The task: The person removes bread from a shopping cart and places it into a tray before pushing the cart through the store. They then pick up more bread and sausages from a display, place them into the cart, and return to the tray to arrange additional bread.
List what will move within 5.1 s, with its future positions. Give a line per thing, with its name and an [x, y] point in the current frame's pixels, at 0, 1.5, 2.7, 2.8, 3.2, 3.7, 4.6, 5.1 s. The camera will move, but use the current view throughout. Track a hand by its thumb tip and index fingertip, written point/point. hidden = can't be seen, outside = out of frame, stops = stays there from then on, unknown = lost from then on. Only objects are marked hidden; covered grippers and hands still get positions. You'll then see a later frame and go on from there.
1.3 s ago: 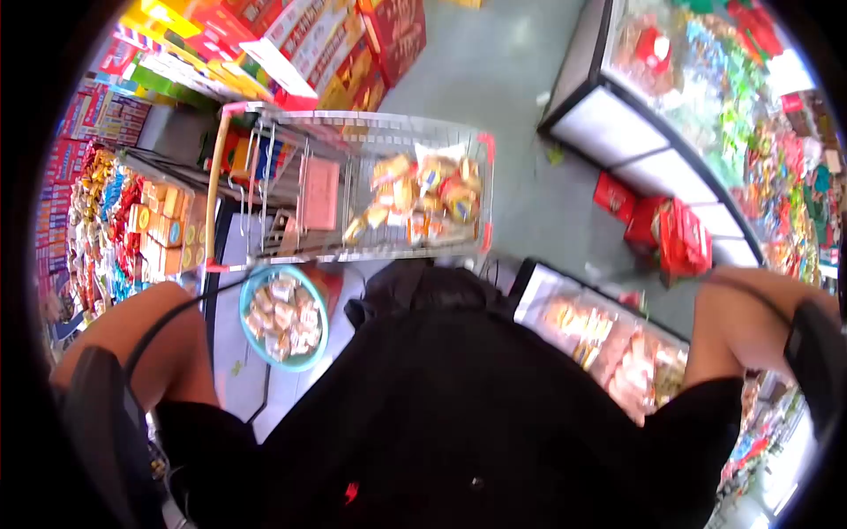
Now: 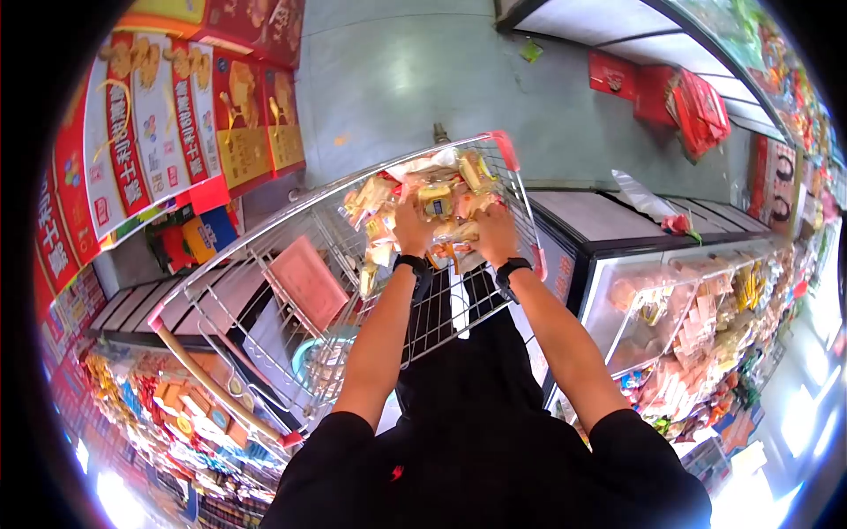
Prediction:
wrapped oblong yellow bread: [471, 202] [604, 454] [639, 310] [641, 304] [649, 316] stops
wrapped oblong yellow bread: [426, 201] [610, 456] [641, 321] [646, 317] [635, 315] stops
left hand: [442, 219]/[419, 199] [600, 473]/[615, 454] [643, 330]/[632, 330] [646, 328]/[637, 329] [635, 326]/[626, 321] [633, 359]/[633, 344] [449, 410]/[448, 391] [419, 209]/[398, 195]
right hand: [472, 242]/[479, 218] [619, 487]/[624, 471] [639, 330]/[651, 320] [640, 327]/[653, 316] [650, 339]/[661, 336] [623, 342]/[631, 334] [539, 386]/[531, 373] [485, 217]/[480, 222]

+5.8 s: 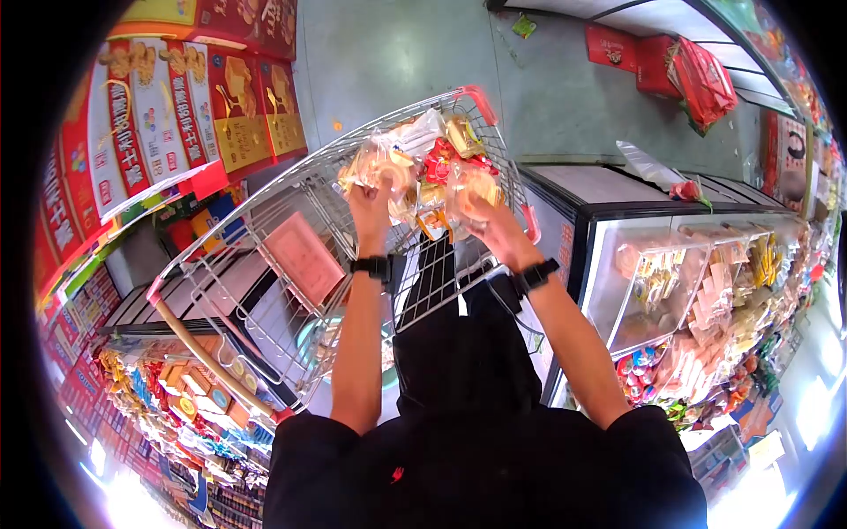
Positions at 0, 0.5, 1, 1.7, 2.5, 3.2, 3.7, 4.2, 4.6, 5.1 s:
round bun in clear pink wrapper: [380, 172] [514, 440] [626, 409] [628, 339] [645, 321] [640, 281] [636, 272] [622, 271] [628, 272] [633, 265]
round bun in clear pink wrapper: [472, 194] [651, 449] [641, 431] [665, 379] [639, 329] [633, 287] [630, 277] [614, 275] [620, 278] [623, 269]
left hand: [387, 173]/[381, 177] [545, 462]/[550, 460] [638, 436]/[641, 415] [636, 358]/[644, 333] [647, 275]/[643, 273] [659, 270]/[657, 268] [651, 270]/[652, 267] [636, 271]/[641, 266] [641, 269]/[642, 264] [518, 389]/[511, 377]
right hand: [474, 195]/[466, 194] [644, 446]/[632, 458] [644, 452]/[637, 426] [665, 402]/[669, 367] [636, 338]/[658, 335] [633, 302]/[654, 288] [633, 281]/[653, 274] [618, 285]/[630, 284] [625, 297]/[634, 292] [620, 368]/[630, 353]

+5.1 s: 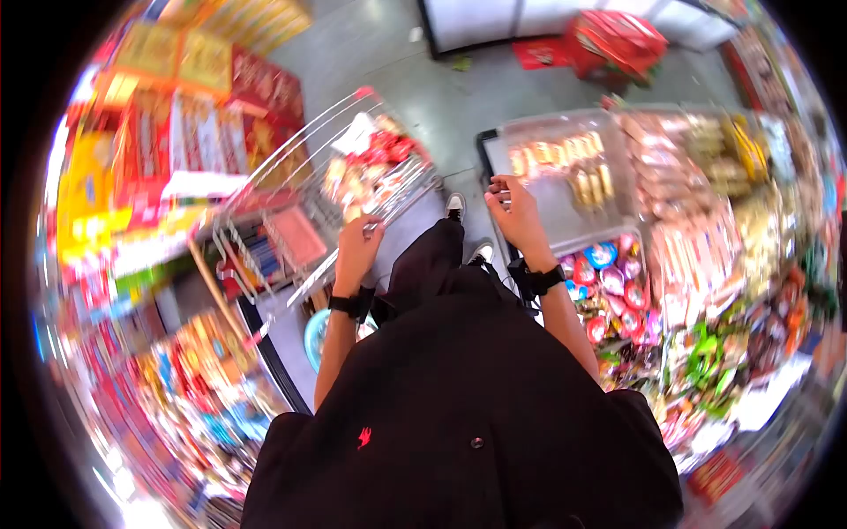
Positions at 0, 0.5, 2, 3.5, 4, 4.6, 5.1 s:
small red snack pouch: hidden hidden [344, 134] [570, 335] [552, 281] [549, 279] [566, 296]
small red snack pouch: hidden hidden [392, 149] [571, 386] [562, 362] [546, 312] [555, 309]
left hand: [383, 230]/[377, 222] [326, 224]/[330, 227] [336, 145]/[328, 152] [564, 345]/[573, 331] [574, 271]/[581, 273] [576, 280]/[585, 282] [588, 298]/[591, 295]
right hand: [486, 197]/[494, 182] [364, 205]/[365, 188] [370, 158]/[394, 126] [573, 414]/[587, 413] [584, 374]/[595, 340] [572, 330]/[570, 323] [580, 328]/[574, 319]

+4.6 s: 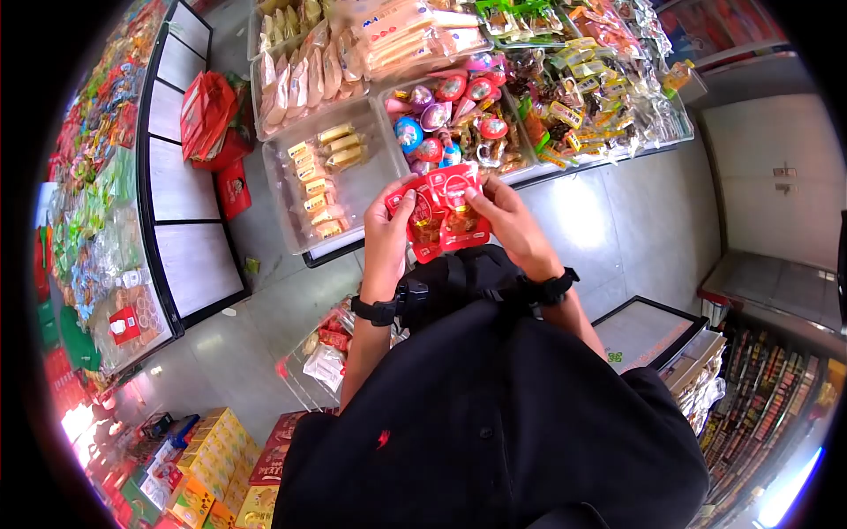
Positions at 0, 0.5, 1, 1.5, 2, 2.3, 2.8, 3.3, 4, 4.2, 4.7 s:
small red snack pouch: [418, 216] [444, 183] [468, 122] [468, 132] [468, 132] [468, 132] hidden hidden hidden hidden hidden
small red snack pouch: [459, 208] [463, 188] [483, 128] [492, 121] [492, 121] [492, 121] hidden hidden hidden hidden hidden
large flat bread in white-edged packet: [326, 366] [326, 366] [326, 366] [326, 366] [326, 366] [326, 366] [326, 366] [329, 369] [345, 400] [356, 422] [488, 357]
left hand: [412, 192]/[416, 177] [440, 163]/[439, 156] [486, 125]/[476, 129] [488, 191]/[474, 185] [471, 335]/[462, 333] [452, 403]/[445, 402] [379, 488]/[375, 480] [331, 395]/[335, 387] [347, 409]/[352, 409] [369, 438]/[368, 438] [512, 391]/[487, 381]
right hand: [469, 190]/[463, 190] [476, 167]/[468, 172] [502, 107]/[497, 113] [529, 140]/[518, 123] [472, 268]/[450, 260] [450, 366]/[433, 367] [365, 422]/[356, 417] [323, 374]/[303, 369] [355, 406]/[348, 413] [354, 415]/[346, 416] [535, 364]/[505, 330]

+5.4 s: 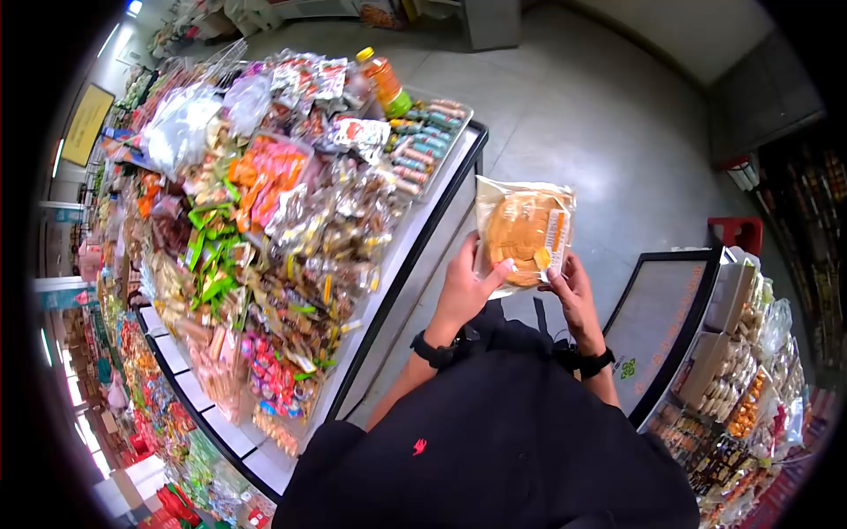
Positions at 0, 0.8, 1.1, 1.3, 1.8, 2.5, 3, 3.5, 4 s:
large flat bread in white-edged packet: [524, 234] outside outside outside outside outside [223, 16] [204, 41] [174, 69]
left hand: [511, 265]/[493, 237] outside/[489, 0] outside outside outside outside [218, 18]/[219, 22] [199, 37]/[198, 45] [166, 68]/[161, 73]
right hand: [552, 269]/[551, 249] outside/[526, 2] outside outside outside outside [227, 2]/[225, 8] [206, 34]/[207, 39] [171, 61]/[173, 65]

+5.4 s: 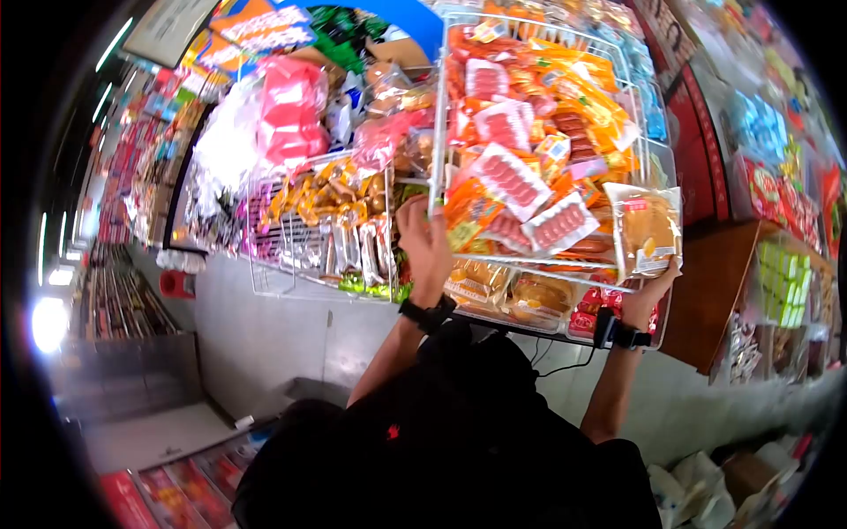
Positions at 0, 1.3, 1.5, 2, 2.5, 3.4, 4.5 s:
large flat bread in white-edged packet: [646, 231] [449, 299] [422, 286] [406, 245] [415, 248] hidden hidden
white wire basket of sausage packets: [540, 148] [544, 174] [544, 174] [544, 174] [544, 174] [544, 174] hidden
left hand: [437, 210]/[430, 201] [423, 314]/[430, 309] [393, 298]/[396, 294] [373, 256]/[362, 238] [400, 304]/[404, 294] [501, 429]/[514, 428] [561, 437]/[571, 426]
right hand: [676, 257]/[661, 242] [469, 321]/[467, 306] [435, 315]/[433, 313] [405, 290]/[403, 289] [491, 320]/[492, 311] [535, 452]/[539, 445] [529, 510]/[536, 505]

